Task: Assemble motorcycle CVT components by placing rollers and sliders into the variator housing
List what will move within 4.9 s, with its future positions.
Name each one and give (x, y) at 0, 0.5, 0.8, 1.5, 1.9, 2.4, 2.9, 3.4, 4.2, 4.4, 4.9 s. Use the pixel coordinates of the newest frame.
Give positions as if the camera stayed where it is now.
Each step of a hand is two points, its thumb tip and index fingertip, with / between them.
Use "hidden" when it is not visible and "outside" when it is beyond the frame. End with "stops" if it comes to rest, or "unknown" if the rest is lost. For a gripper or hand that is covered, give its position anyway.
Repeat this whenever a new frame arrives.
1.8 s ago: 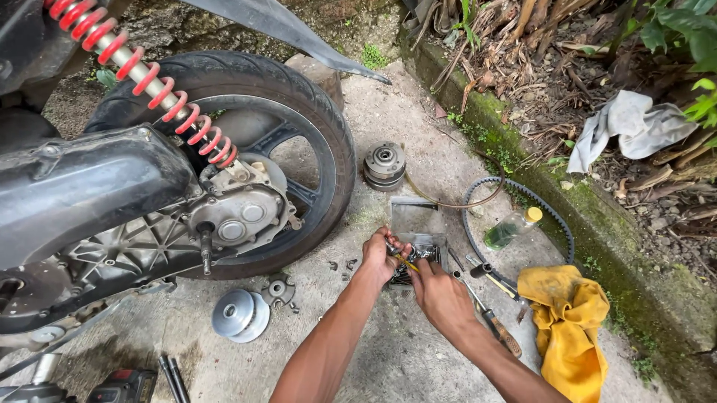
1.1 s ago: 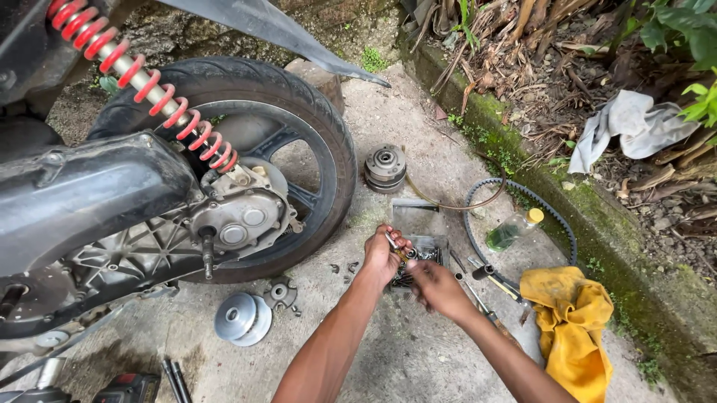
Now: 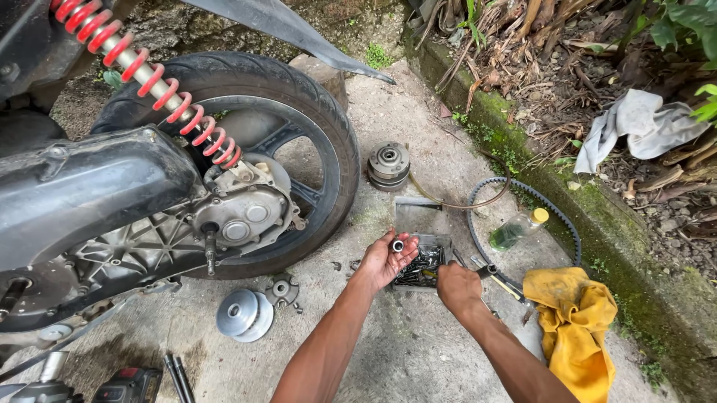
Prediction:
silver metal sleeve bushing: (397, 246) (389, 243) (395, 248) (400, 241) (400, 234) (396, 244) (404, 237) (377, 231) (397, 241) stops
yellow toothbrush: (431, 260) (428, 258) (415, 256) (413, 256) (412, 255) (413, 258) (417, 253) (426, 272) (440, 247) (436, 249) (428, 258)
left hand: (387, 228)/(402, 236) (375, 228)/(391, 230) (387, 226)/(396, 232) (395, 226)/(401, 229) (393, 222)/(403, 227) (386, 226)/(394, 231) (393, 224)/(402, 229) (366, 217)/(379, 222) (389, 234)/(393, 229) (395, 235)/(399, 231) (385, 237)/(389, 236)
right hand: (448, 279)/(447, 284) (436, 268)/(432, 260) (428, 271)/(427, 263) (422, 272)/(418, 263) (435, 281)/(424, 249) (422, 272)/(421, 267) (424, 270)/(421, 261) (436, 284)/(433, 289) (460, 259)/(456, 254) (450, 259)/(444, 253) (448, 264)/(439, 259)

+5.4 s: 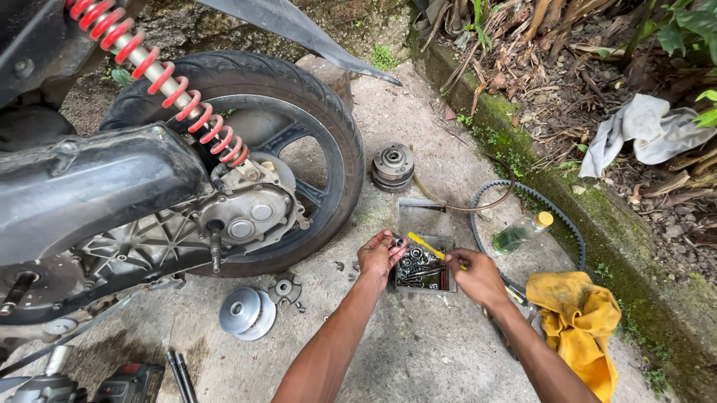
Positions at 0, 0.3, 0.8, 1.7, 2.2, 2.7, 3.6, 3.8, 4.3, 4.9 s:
silver metal sleeve bushing: (398, 242) (398, 244) (399, 243) (407, 255) (408, 249) (411, 256) (411, 259) (410, 259) (409, 256) (408, 253)
yellow toothbrush: (434, 251) (433, 256) (433, 286) (431, 256) (437, 249) (436, 262) (434, 261) (433, 265) (431, 251) (442, 269)
left hand: (385, 233)/(388, 232) (388, 234)/(390, 235) (387, 235)/(392, 233) (391, 239)/(400, 244) (421, 259)/(407, 244) (418, 271)/(410, 244) (421, 273)/(413, 248) (423, 267)/(413, 249) (421, 270)/(412, 247) (413, 259)/(404, 250)
right hand: (450, 263)/(443, 259) (450, 266)/(446, 261) (456, 290)/(457, 292) (443, 265)/(441, 262) (449, 260)/(445, 258) (450, 267)/(444, 263) (449, 265)/(443, 262) (446, 268)/(440, 264) (448, 258)/(445, 254) (457, 262)/(453, 260)

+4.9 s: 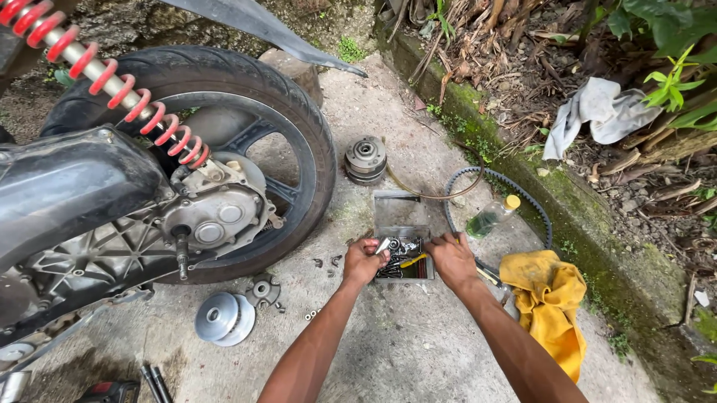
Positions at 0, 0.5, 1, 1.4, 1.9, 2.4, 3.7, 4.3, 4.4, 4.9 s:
yellow toothbrush: (414, 260) (424, 229) stops
left hand: (387, 252)/(378, 243) (368, 246)/(379, 256) (373, 245)/(378, 248) (399, 238)/(395, 245) (400, 241)/(401, 243) (399, 244)/(401, 246) (387, 248)/(389, 241) (395, 261)/(397, 234) stops
right hand: (430, 252)/(426, 250) (420, 254)/(421, 257) (414, 261)/(415, 256) (404, 252)/(408, 245) (414, 246)/(412, 237) (406, 250)/(400, 237) (413, 238)/(411, 232) (413, 255)/(395, 253) (417, 254)/(398, 250) (415, 254)/(391, 252)

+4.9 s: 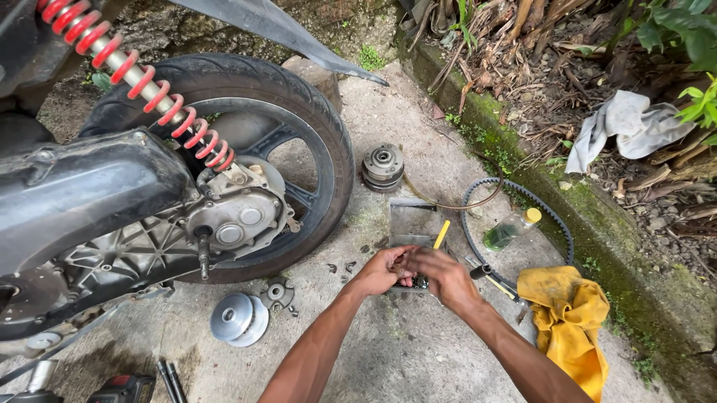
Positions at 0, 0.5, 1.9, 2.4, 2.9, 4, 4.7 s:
left hand: (408, 273)/(414, 247) (409, 272)/(414, 245) (409, 265)/(409, 246) (396, 254)/(402, 242) stops
right hand: (432, 266)/(408, 264) (431, 268)/(412, 264) (438, 253)/(428, 248) (424, 258)/(415, 251) (425, 262)/(406, 253) (427, 263)/(409, 258) (436, 251)/(427, 243)

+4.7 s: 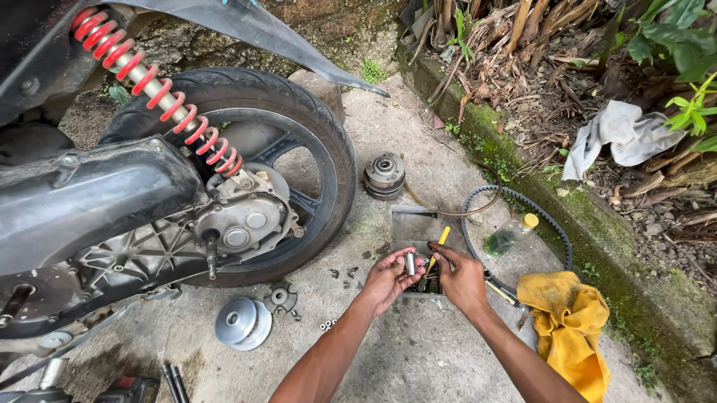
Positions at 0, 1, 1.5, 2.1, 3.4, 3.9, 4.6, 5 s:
silver metal sleeve bushing: (410, 264) (410, 262) (404, 263) (396, 254) (404, 261) (407, 254) (403, 258) (402, 257)
left hand: (400, 257)/(410, 247) (401, 262)/(406, 251) (389, 254)/(399, 257) (385, 247)/(390, 258) (398, 247)/(400, 259) stops
right hand: (438, 254)/(429, 246) (435, 265)/(426, 260) (431, 271)/(426, 265) (414, 275)/(403, 269) (417, 268)/(410, 260) stops

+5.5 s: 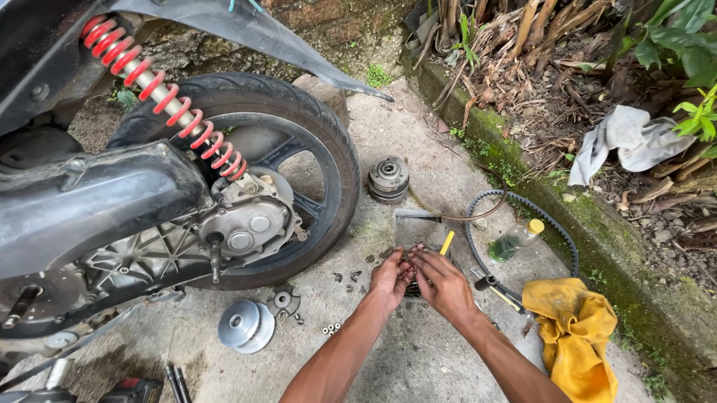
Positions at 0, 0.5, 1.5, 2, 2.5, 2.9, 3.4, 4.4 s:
left hand: (400, 248)/(401, 261) (399, 249)/(400, 262) (401, 249)/(403, 262) (399, 247)/(404, 259) (403, 245)/(406, 250) (425, 271)/(421, 257) stops
right hand: (418, 271)/(412, 265) (417, 279)/(408, 271) (418, 278)/(410, 272) (433, 256)/(426, 249) (433, 250)/(438, 244) (425, 260)/(424, 253) (424, 265)/(419, 259) (432, 268)/(418, 267)

